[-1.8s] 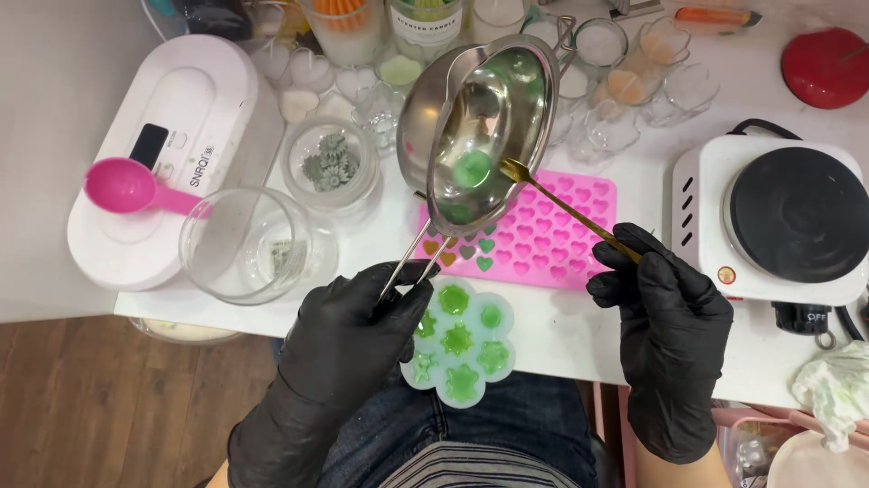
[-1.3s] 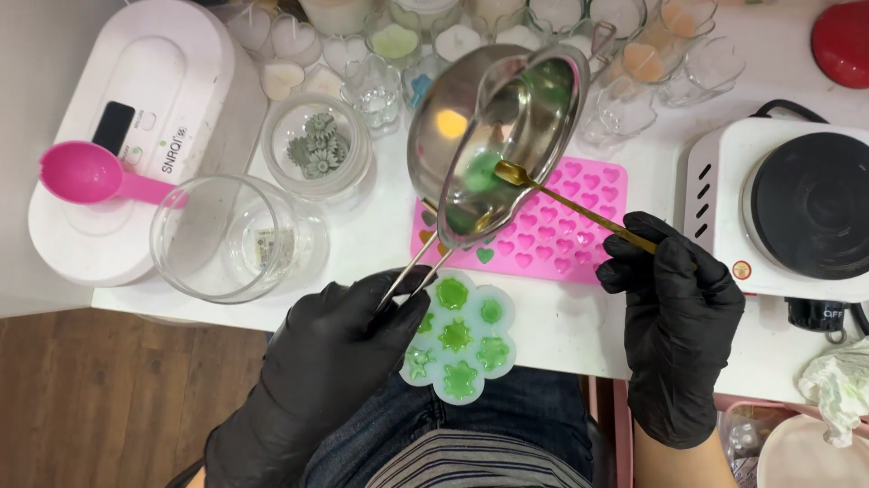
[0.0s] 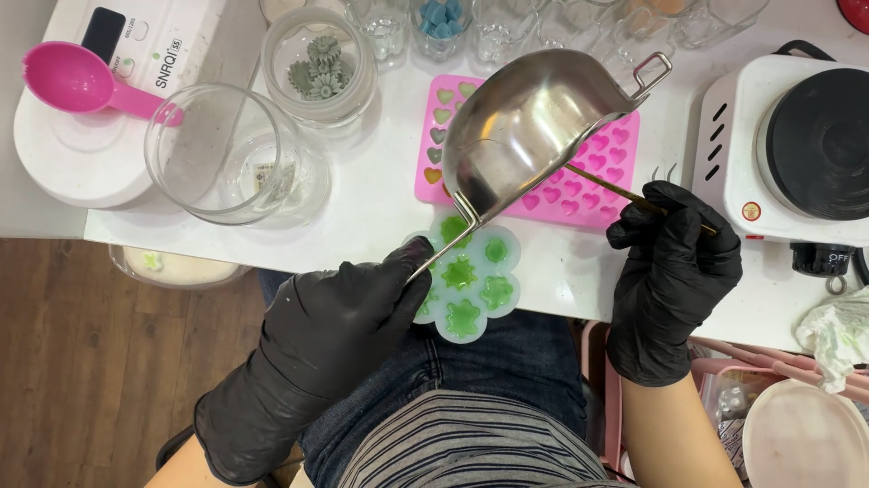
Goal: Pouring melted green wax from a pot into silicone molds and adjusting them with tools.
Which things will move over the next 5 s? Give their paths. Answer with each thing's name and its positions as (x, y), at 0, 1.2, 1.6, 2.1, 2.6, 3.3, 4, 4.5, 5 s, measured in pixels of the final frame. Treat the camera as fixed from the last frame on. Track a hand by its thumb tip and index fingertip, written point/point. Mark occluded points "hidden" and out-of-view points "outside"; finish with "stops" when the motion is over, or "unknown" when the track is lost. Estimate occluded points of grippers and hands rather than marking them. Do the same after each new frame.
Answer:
steel melting pot: (532, 133) (562, 142) (566, 143) stops
long gold spoon: (627, 195) (647, 201) (643, 199) (639, 204) (645, 203) (646, 183) (655, 172) (650, 193) (645, 193)
right hand: (686, 212)/(670, 201) (694, 211)/(679, 194) (695, 215)/(677, 205) (696, 220)/(678, 211) (696, 218)/(682, 207) (692, 199)/(667, 175) (692, 191)/(673, 166) (700, 211)/(687, 191) (699, 205)/(682, 189)

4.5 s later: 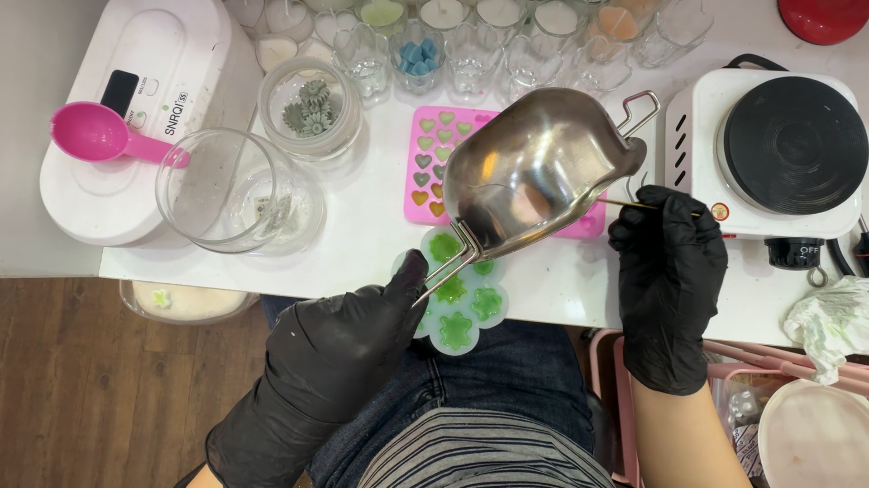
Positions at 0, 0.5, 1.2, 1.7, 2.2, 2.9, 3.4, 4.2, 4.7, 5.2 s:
long gold spoon: (625, 203) (620, 204) (623, 189) (626, 174) (652, 166) (658, 167) (646, 188) (654, 172) (644, 167) (632, 191)
right hand: (672, 218)/(658, 200) (669, 212)/(654, 198) (670, 185)/(649, 181) (663, 174)/(651, 170) (656, 164)/(645, 157) (667, 164)/(657, 165) (693, 185)/(680, 186) (659, 169)/(647, 164) (684, 165)/(669, 160) (697, 190)/(683, 190)

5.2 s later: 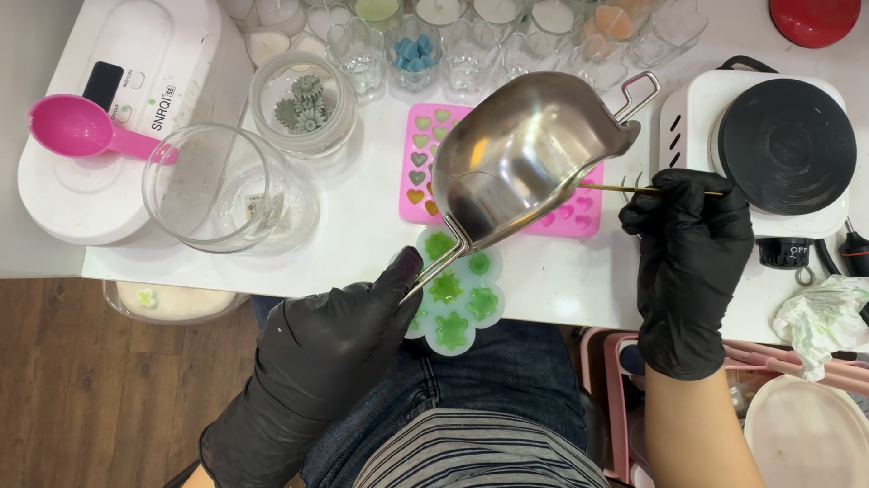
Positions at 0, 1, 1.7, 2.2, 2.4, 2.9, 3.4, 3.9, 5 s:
steel melting pot: (527, 155) (522, 148) (511, 147) (512, 145) (519, 148) (517, 143) (515, 144) (519, 146) (527, 166)
long gold spoon: (627, 188) (608, 200) (614, 205) (619, 216) (614, 215) (612, 216) (610, 216) (596, 211) (597, 212)
right hand: (692, 187)/(678, 188) (665, 206)/(655, 203) (682, 218)/(671, 206) (693, 234)/(684, 227) (688, 231)/(676, 220) (683, 233)/(669, 222) (681, 236)/(671, 220) (647, 221)/(640, 210) (639, 223)/(630, 210)

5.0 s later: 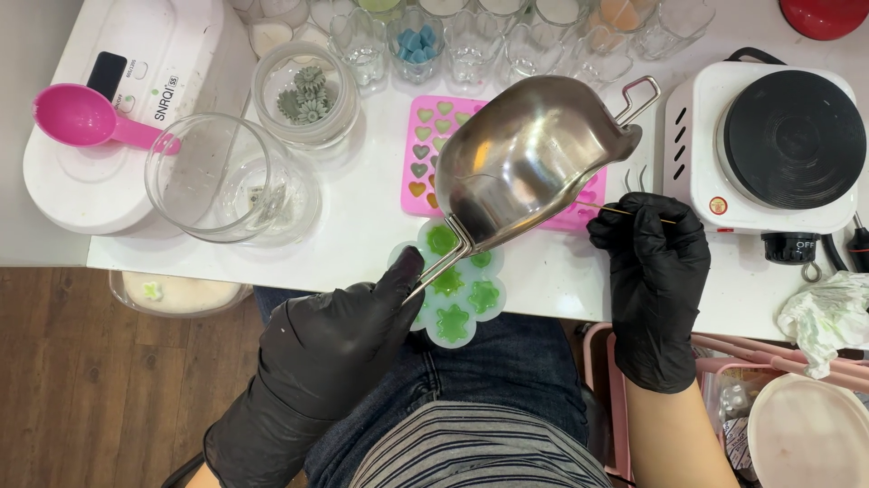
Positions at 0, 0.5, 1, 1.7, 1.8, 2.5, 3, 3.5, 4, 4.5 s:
steel melting pot: (531, 159) (525, 155) (503, 132) (865, 198) outside outside outside stops
long gold spoon: (602, 207) (599, 206) (602, 204) outside outside outside outside (859, 180) (828, 173) (838, 153)
crumpled green-stained tissue: (824, 317) (824, 317) (824, 317) (824, 317) (824, 317) (868, 364) outside outside outside outside
left hand: (413, 298)/(411, 239) (409, 296)/(409, 242) (410, 305)/(411, 254) (671, 327)/(674, 343) (730, 301)/(712, 327) (796, 219)/(771, 265) outside outside outside outside
right hand: (644, 217)/(635, 205) (643, 216)/(633, 200) (721, 227)/(689, 215) outside outside (822, 367)/(844, 322) outside outside outside outside

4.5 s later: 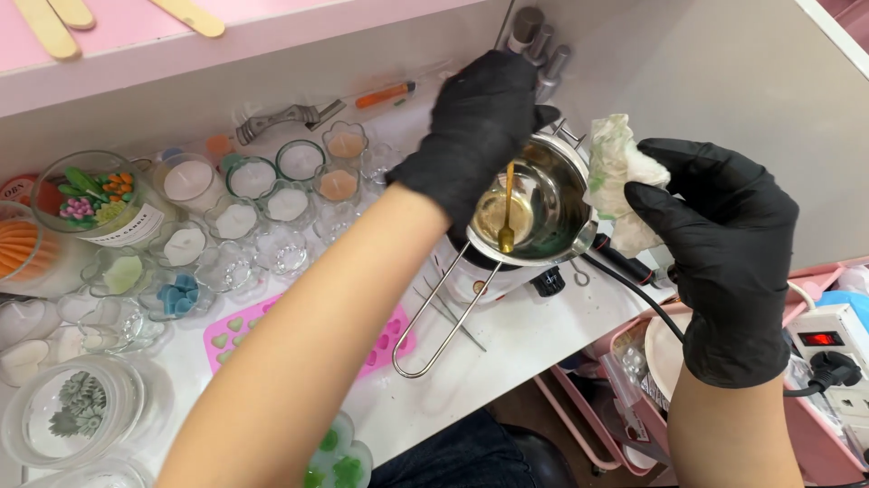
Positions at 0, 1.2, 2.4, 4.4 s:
long gold spoon: (509, 183) (472, 210) (417, 201) hidden
crumpled green-stained tissue: (621, 179) (504, 222) (629, 319) hidden
small glass of blue wax pieces: (178, 296) (178, 296) (178, 296) (609, 148)
left hand: (549, 112)/(525, 85) (466, 284)/(456, 293) (413, 267)/(424, 285) (516, 347)/(515, 320)
right hand: (639, 191)/(662, 144) (487, 195)/(476, 200) (654, 299)/(616, 279) (696, 173)/(683, 160)

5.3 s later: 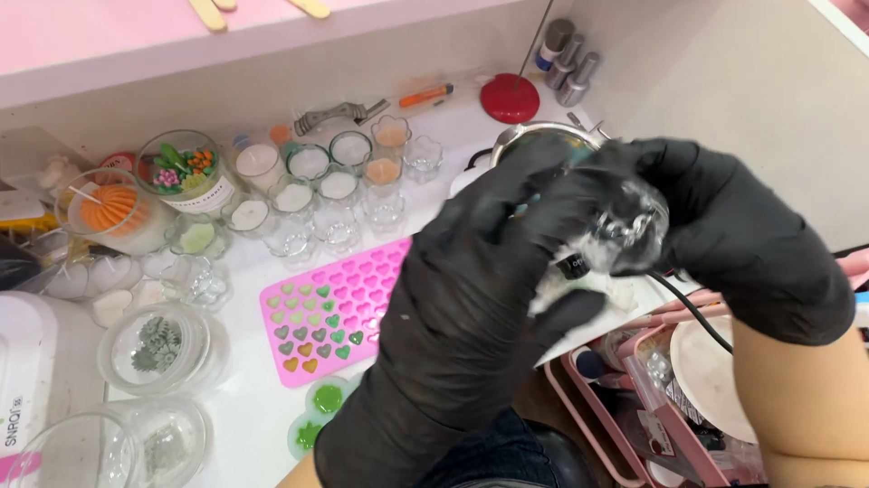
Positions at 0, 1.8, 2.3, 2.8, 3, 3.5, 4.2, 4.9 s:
curved metal tweezers: (475, 284) (475, 284) (475, 284) (517, 293) (469, 427) (406, 419) (347, 432) (334, 432)
left hand: (591, 298)/(590, 160) (263, 247)/(255, 225) unknown

